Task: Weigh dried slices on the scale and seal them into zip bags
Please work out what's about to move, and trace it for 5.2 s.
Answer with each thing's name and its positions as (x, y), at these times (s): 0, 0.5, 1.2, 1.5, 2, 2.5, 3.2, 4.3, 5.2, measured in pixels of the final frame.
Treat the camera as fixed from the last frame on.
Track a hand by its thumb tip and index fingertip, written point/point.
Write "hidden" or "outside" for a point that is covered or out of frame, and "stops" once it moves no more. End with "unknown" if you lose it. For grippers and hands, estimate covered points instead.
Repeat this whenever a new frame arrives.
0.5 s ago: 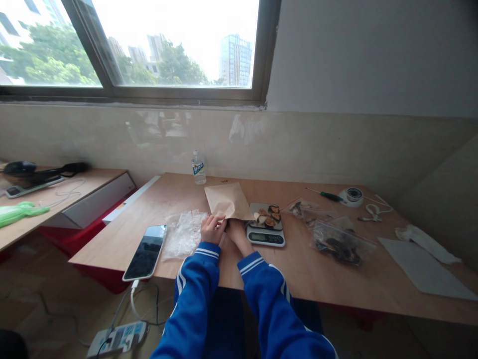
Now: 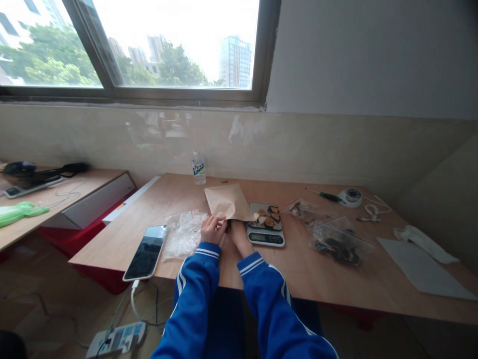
brown paper pouch: (229, 201) (228, 200) (226, 200) (226, 200) (224, 198) (223, 193) stops
round brown dried slice: hidden hidden (280, 233) (278, 223) (279, 223) (279, 223) (279, 223) (276, 223) (289, 216)
left hand: (225, 219)/(225, 219) (222, 217)/(221, 217) (221, 216)/(220, 215) (221, 216)/(220, 215) (214, 213)/(212, 212) (211, 209)/(208, 206) (203, 219)/(208, 215) (208, 238)/(211, 233) (210, 238)/(215, 236)
right hand: (225, 221)/(223, 218) (230, 226)/(230, 220) (280, 238)/(284, 231) (280, 228)/(278, 225) (296, 236)/(289, 235) (291, 234)/(287, 228) (284, 234)/(287, 222) (283, 233)/(279, 224) (295, 212)/(294, 209)

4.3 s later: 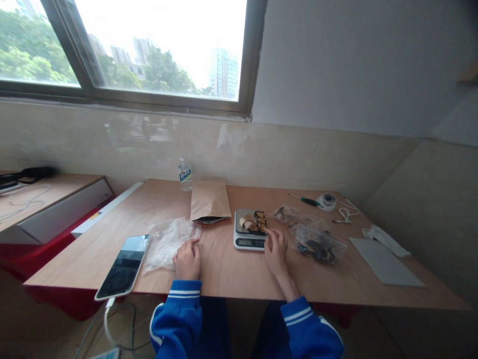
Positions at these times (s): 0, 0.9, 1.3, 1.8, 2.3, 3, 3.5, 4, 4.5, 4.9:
round brown dried slice: (262, 228) (274, 220) (283, 251) (283, 252) (282, 253) (261, 226) stops
pale cream dried slice: (243, 221) (243, 221) (243, 221) (243, 221) (243, 221) (243, 221) (243, 221) (232, 214) (237, 219) (241, 222)
left hand: (195, 247)/(198, 241) (196, 247)/(201, 244) (200, 246)/(203, 245) (200, 247)/(203, 245) (201, 246)/(204, 245) (200, 248)/(204, 246) (200, 247)/(205, 246) (230, 221)/(230, 213) (234, 216)/(236, 214) (243, 225)/(248, 223)
right hand: (268, 237)/(265, 229) (278, 217)/(278, 214) (286, 245)/(284, 247) (288, 246)/(284, 247) (286, 247)/(284, 247) (269, 219)/(265, 217) (281, 246)/(277, 246) stops

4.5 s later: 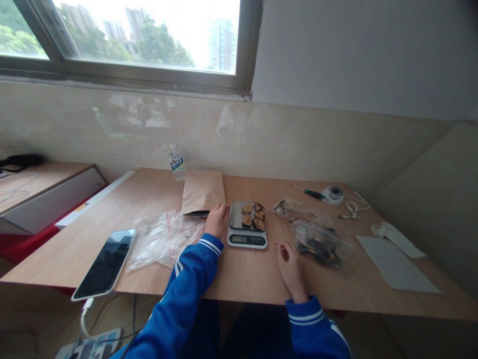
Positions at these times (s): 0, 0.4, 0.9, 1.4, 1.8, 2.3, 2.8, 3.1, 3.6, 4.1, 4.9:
small dark dried slice: hidden hidden hidden hidden hidden hidden (196, 224) (203, 228) (200, 232) (200, 236) (216, 238)
left hand: (228, 210)/(231, 208) (237, 221)/(243, 219) (206, 216)/(210, 214) (206, 216)/(207, 215) (203, 216)/(200, 213) (200, 217)/(196, 213) (203, 224)/(198, 221) (203, 226)/(200, 219) (196, 224)/(200, 221) (194, 222)/(201, 222) (201, 224)/(203, 223)
right hand: (278, 245)/(274, 245) (278, 245)/(274, 245) (278, 245)/(274, 245) (278, 245)/(274, 245) (277, 245)/(273, 246) (277, 245)/(273, 246) (278, 245)/(273, 246) (256, 242)/(251, 233) (231, 217)/(230, 215) (234, 215)/(233, 214) (240, 211)/(237, 206)

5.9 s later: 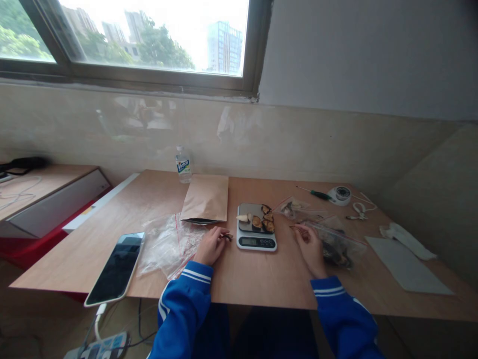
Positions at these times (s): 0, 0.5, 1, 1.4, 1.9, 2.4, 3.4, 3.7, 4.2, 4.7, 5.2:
clear zip bag with red seal: (173, 243) (173, 243) (173, 243) (173, 243) (173, 243) (173, 243) (190, 241) (232, 258) (230, 250) (240, 262) (248, 256)
round brown dried slice: (268, 226) (268, 226) (268, 226) (268, 226) (268, 226) (268, 226) (268, 226) (268, 226) (269, 224) (270, 221) (279, 215)
small dark dried slice: (227, 237) (229, 238) (227, 235) (245, 215) (256, 208) stops
curved dark-rimmed dried slice: (294, 227) (288, 231) (287, 231) (288, 232) (288, 230) (288, 231) (297, 245) (301, 251) stops
left hand: (224, 238)/(229, 234) (224, 238)/(230, 235) (224, 238)/(229, 234) (246, 219)/(250, 217) (243, 216)/(245, 212) (216, 222)/(213, 215) (198, 250)/(193, 247) (230, 261)/(226, 259) (221, 248)/(216, 253) (234, 247)/(229, 258) (243, 245)/(240, 259)
right hand: (299, 228)/(297, 224) (292, 230)/(287, 228) (292, 230)/(287, 229) (293, 230)/(286, 229) (293, 229)/(286, 229) (293, 230)/(286, 229) (300, 245)/(291, 241) (241, 252)/(239, 263) (265, 223)/(264, 213) (267, 223)/(267, 216) (278, 216)/(278, 214)

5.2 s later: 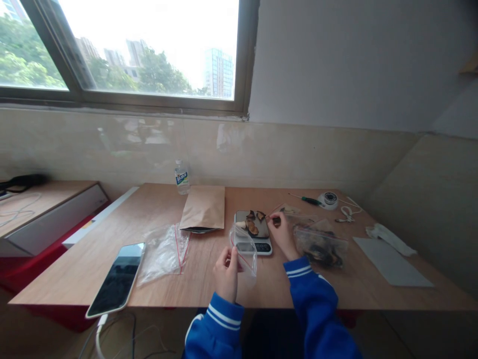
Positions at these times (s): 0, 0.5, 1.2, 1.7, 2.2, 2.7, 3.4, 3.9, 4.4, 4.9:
clear zip bag with red seal: (244, 257) (250, 264) (242, 257) (240, 258) (237, 256) (231, 259) (232, 261) (231, 262) (232, 263) (249, 286)
round brown dried slice: (272, 219) (241, 243) hidden hidden hidden hidden hidden hidden hidden hidden
pale cream dried slice: (240, 224) (240, 224) (240, 224) (238, 223) (237, 226) (232, 253) (234, 256) (233, 257) (235, 261) (238, 265)
round tan dried slice: (252, 228) (258, 225) (268, 219) (235, 249) (233, 247) (230, 248) (227, 249) (225, 247) hidden hidden
left hand: (239, 246)/(237, 261) (240, 248)/(245, 253) (235, 249)/(236, 264) (232, 250)/(234, 264) (232, 250)/(235, 262) (227, 253)/(229, 264) (226, 255)/(228, 266) (227, 255)/(229, 267) (232, 265)/(235, 269) (234, 270)/(237, 267)
right hand: (270, 220)/(271, 218) (241, 236)/(232, 228) (264, 219)/(262, 211) (243, 228)/(237, 220) (242, 225)/(241, 218) (249, 216)/(244, 216) (259, 217)/(255, 211) (247, 220)/(243, 215) (244, 256)/(239, 252) (261, 268)/(253, 263)

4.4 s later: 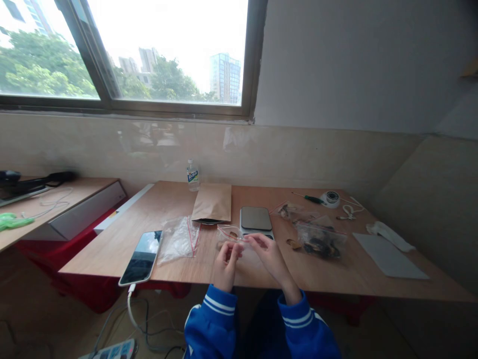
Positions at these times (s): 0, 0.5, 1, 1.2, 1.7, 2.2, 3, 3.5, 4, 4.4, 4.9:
clear zip bag with red seal: (239, 245) (253, 262) (242, 255) (244, 265) (251, 263) (249, 263) (247, 263) (247, 266) stops
pale cream dried slice: (241, 248) (244, 252) (248, 257) (254, 265) (267, 264) (258, 262) (254, 262) (254, 263) (253, 264) stops
left hand: (239, 247)/(241, 252) (241, 250)/(243, 249) (219, 241)/(220, 247) (216, 243)/(219, 255) (228, 241)/(235, 240) (227, 246)/(225, 245) (223, 253)/(221, 251) (224, 253)/(221, 252) (229, 255)/(227, 253) (227, 258)/(224, 259) (231, 260)/(228, 257)
right hand: (249, 239)/(244, 238) (263, 248)/(256, 245) (264, 248)/(257, 243) (265, 248)/(260, 247) (287, 242)/(275, 240) (275, 246)/(272, 245) (271, 248)/(268, 247) (272, 249)/(269, 247) (266, 252)/(265, 247) (267, 252)/(266, 251) (260, 254)/(258, 251)

